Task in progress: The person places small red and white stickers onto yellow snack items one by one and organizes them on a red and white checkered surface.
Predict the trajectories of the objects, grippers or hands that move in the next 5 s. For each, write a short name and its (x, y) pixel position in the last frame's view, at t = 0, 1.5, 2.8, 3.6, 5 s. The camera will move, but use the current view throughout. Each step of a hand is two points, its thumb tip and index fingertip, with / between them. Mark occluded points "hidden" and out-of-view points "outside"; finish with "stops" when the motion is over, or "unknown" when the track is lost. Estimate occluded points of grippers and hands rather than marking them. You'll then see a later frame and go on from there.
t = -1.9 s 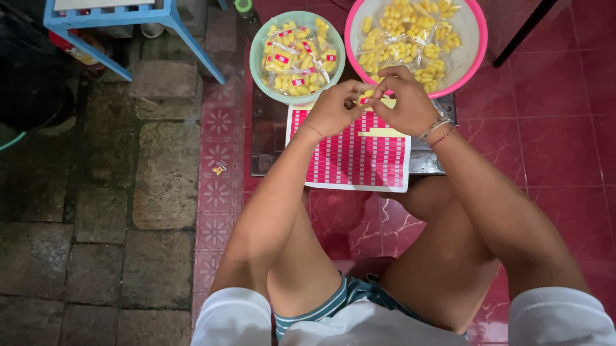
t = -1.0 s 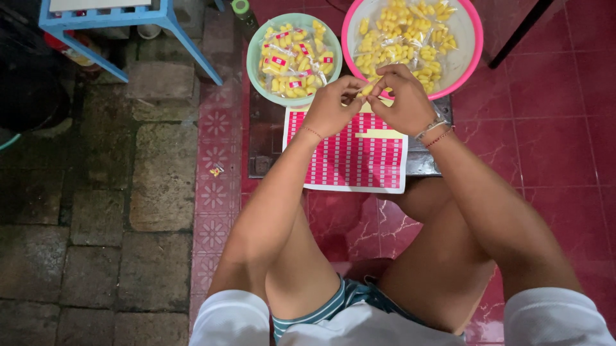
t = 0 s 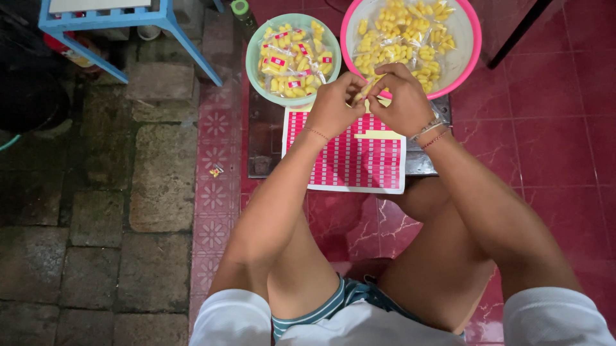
clear packet of yellow snacks with red label: (369, 87) (368, 86) (369, 85) (330, 58) hidden
left hand: (363, 101)/(364, 89) (361, 98)/(365, 81) (363, 98)/(365, 78) (329, 69)/(312, 45) (350, 59)/(351, 49)
right hand: (373, 97)/(374, 97) (375, 93)/(378, 88) (376, 91)/(376, 88) (397, 88)/(381, 74) (373, 57)/(377, 87)

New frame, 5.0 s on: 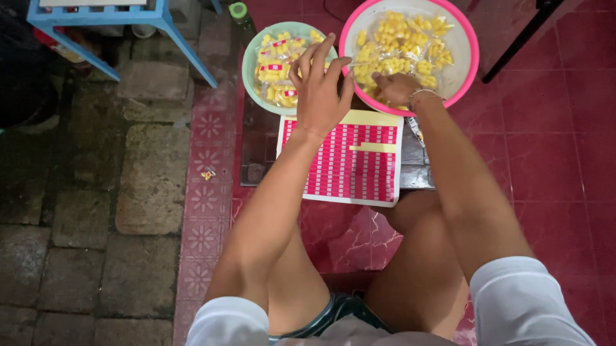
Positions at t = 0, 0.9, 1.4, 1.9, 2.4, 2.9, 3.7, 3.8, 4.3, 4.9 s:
left hand: (350, 74)/(350, 63) (348, 126)/(347, 126) (363, 149)/(352, 131) (355, 142)/(351, 130) (353, 145)/(351, 135) (359, 147)/(351, 136) (363, 147)/(354, 138) (363, 145)/(354, 135) stops
right hand: (372, 71)/(375, 100) (385, 79)/(404, 95) (389, 85)/(398, 92) (391, 86)/(402, 95) (394, 88)/(403, 95) (393, 86)/(407, 101) (394, 87)/(408, 102) (395, 87)/(409, 101) (393, 85)/(409, 101) (399, 77)/(395, 85)

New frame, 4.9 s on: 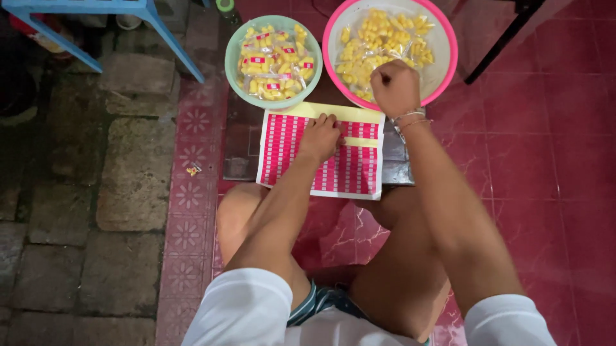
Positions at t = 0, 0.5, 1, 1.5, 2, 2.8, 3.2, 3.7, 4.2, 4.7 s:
clear packet of yellow snacks: (382, 78) (389, 86) (389, 86) (389, 87) (388, 90) (401, 89) (398, 79) (394, 79) (367, 89) (362, 91)
small red and white sticker: hidden hidden hidden hidden hidden (336, 120) (341, 111) (359, 102) (353, 98) (355, 100)
left hand: (340, 140)/(337, 131) (333, 141)/(343, 131) (340, 141)/(340, 131) (343, 137)/(338, 135) (344, 137)/(339, 133) (331, 119)/(340, 119) (344, 116)/(348, 112) (365, 108)/(362, 102) (357, 104)/(356, 93) (353, 103)/(362, 98)
right hand: (378, 73)/(375, 81) (389, 77)/(381, 89) (392, 77)/(382, 89) (392, 81)/(382, 91) (393, 84)/(385, 93) (392, 83)/(392, 81) (396, 85)/(398, 68) (394, 83)/(391, 67) (363, 79)/(366, 68) (362, 80)/(363, 75)

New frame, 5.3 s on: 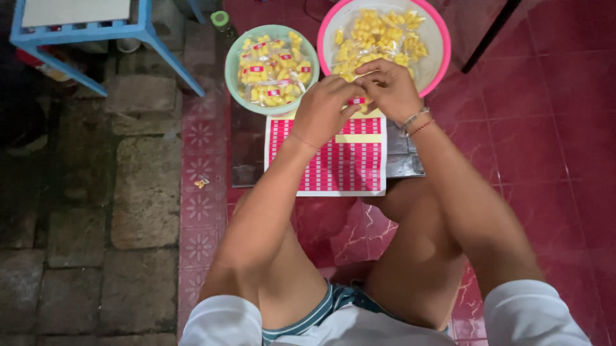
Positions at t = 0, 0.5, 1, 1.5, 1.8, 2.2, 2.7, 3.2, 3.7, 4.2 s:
right hand: (359, 79)/(356, 75) (360, 79)/(356, 80) (358, 73)/(354, 86) (359, 74)/(353, 82) (359, 73)/(355, 84) (362, 71)/(358, 79) (362, 72)/(359, 78) (362, 73)/(359, 79) (363, 84)/(354, 76) (366, 99)/(354, 79)

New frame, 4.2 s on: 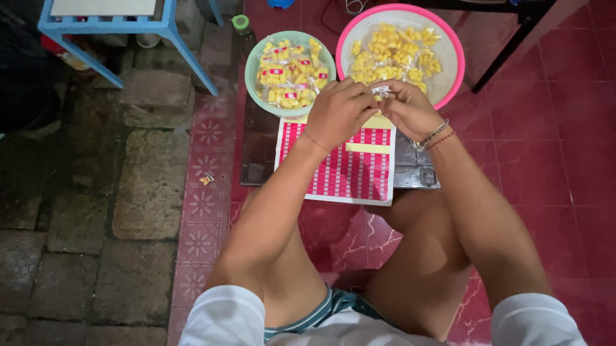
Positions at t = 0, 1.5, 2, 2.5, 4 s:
small red and white sticker: hidden (374, 94) (385, 87) (385, 89) (375, 98)
left hand: (373, 109)/(371, 109) (363, 108)/(366, 71) (364, 105)/(374, 66) (362, 106)/(368, 61) (371, 88)/(367, 78)
right hand: (382, 108)/(372, 88) (373, 94)/(374, 72) (379, 92)/(381, 80) (378, 95)/(383, 80) (375, 89)/(375, 94)

